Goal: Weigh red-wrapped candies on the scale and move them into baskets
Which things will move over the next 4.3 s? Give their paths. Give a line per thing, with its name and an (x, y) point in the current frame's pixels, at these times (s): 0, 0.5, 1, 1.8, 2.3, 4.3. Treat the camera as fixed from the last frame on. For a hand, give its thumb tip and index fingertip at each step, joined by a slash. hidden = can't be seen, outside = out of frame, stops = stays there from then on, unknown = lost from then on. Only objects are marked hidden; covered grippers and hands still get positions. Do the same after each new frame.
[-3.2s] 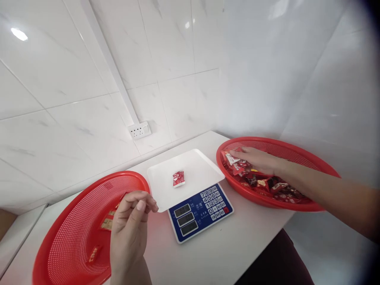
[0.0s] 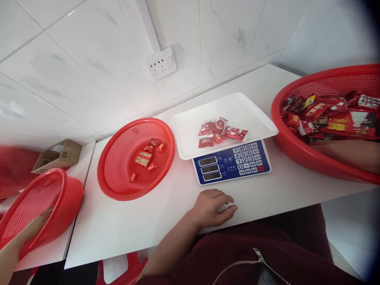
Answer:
small orange-red candy: hidden hidden (285, 111) (236, 121) stops
small red candy: hidden hidden hidden (245, 208) (231, 198) (216, 137)
left hand: (236, 208)/(234, 205) (235, 207)/(234, 204) (234, 205)/(233, 203) (241, 214)/(235, 196) (235, 207)/(233, 186) (226, 195)/(229, 191)

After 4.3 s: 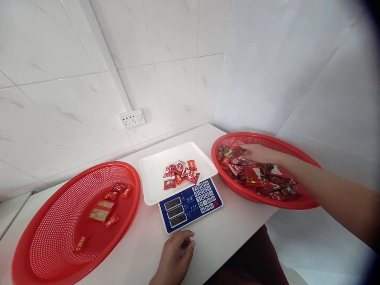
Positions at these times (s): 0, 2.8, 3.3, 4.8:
long red snack packet: hidden (248, 158) (247, 153) (185, 166)
right hand: (239, 153)/(239, 156) (251, 164)/(246, 159) (253, 152)/(250, 148) unknown

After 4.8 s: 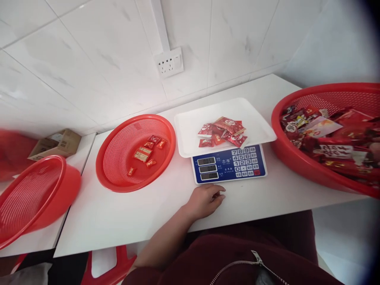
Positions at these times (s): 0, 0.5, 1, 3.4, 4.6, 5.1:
red plastic basket: (136, 153) (136, 153) (136, 153) hidden (59, 165) (59, 165)
red and white candy: (205, 130) (205, 130) (205, 130) (205, 130) (202, 131) (169, 134)
left hand: (222, 198)/(226, 192) (221, 197)/(225, 191) (162, 175)/(162, 167) unknown

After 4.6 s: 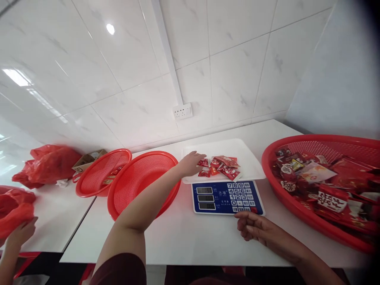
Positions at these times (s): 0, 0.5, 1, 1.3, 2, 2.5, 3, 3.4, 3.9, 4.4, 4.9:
red and white candy: (203, 162) (176, 162) hidden hidden hidden hidden hidden hidden hidden hidden hidden
small orange-red candy: hidden hidden hidden hidden hidden (231, 154) (231, 154) (231, 154) (219, 147) (167, 171) hidden
left hand: (199, 166)/(204, 156) (179, 163)/(180, 158) (204, 174)/(206, 171) (180, 172)/(180, 168) (232, 169)/(235, 161) (184, 156)/(188, 151) (231, 178)/(228, 158) (233, 167)/(231, 162) (218, 152)/(218, 153) (172, 168)/(171, 167) (214, 172)/(213, 168)

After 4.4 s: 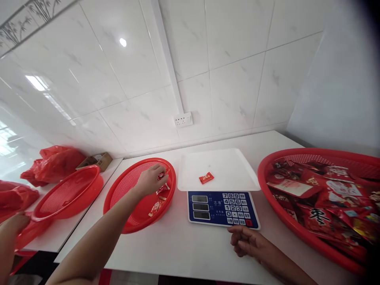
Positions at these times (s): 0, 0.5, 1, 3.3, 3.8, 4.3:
red and yellow snack packet: hidden hidden hidden hidden outside (373, 205)
left hand: (168, 175)/(167, 174) (209, 181)/(209, 177) (169, 205)/(172, 188) (155, 168)/(153, 159) (162, 169)/(161, 160) (163, 169)/(163, 162)
right hand: (236, 240)/(227, 232) (238, 239)/(228, 231) (236, 239)/(227, 233) (352, 192)/(356, 178) (332, 170)/(338, 155) (378, 209)/(361, 191)

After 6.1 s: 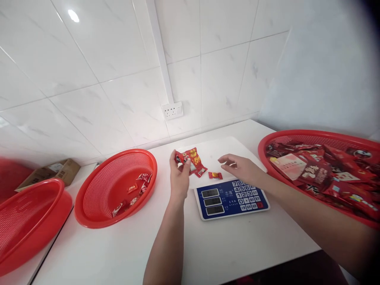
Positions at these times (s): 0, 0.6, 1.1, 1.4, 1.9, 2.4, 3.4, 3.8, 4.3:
red and yellow snack packet: (192, 159) (182, 156) (209, 165) (212, 160) (210, 171) stops
dark red candy packet: (179, 158) (167, 155) (195, 163) (174, 158) (168, 156) (178, 158) (209, 160) (218, 161) (221, 163)
small red candy with yellow mark: (216, 175) (202, 169) hidden hidden hidden hidden hidden hidden hidden
left hand: (189, 159)/(176, 150) (176, 156)/(163, 147) (206, 165)/(193, 152) (175, 155)/(168, 151) (172, 159)/(167, 156) (181, 162)/(178, 159) (207, 164)/(206, 163) (220, 160)/(223, 160) (218, 157)/(220, 161)
right hand: (222, 165)/(217, 163) (205, 185)/(197, 173) (212, 173)/(209, 170) (217, 166)/(216, 167) (256, 191)/(252, 188) (247, 234)/(242, 233) stops

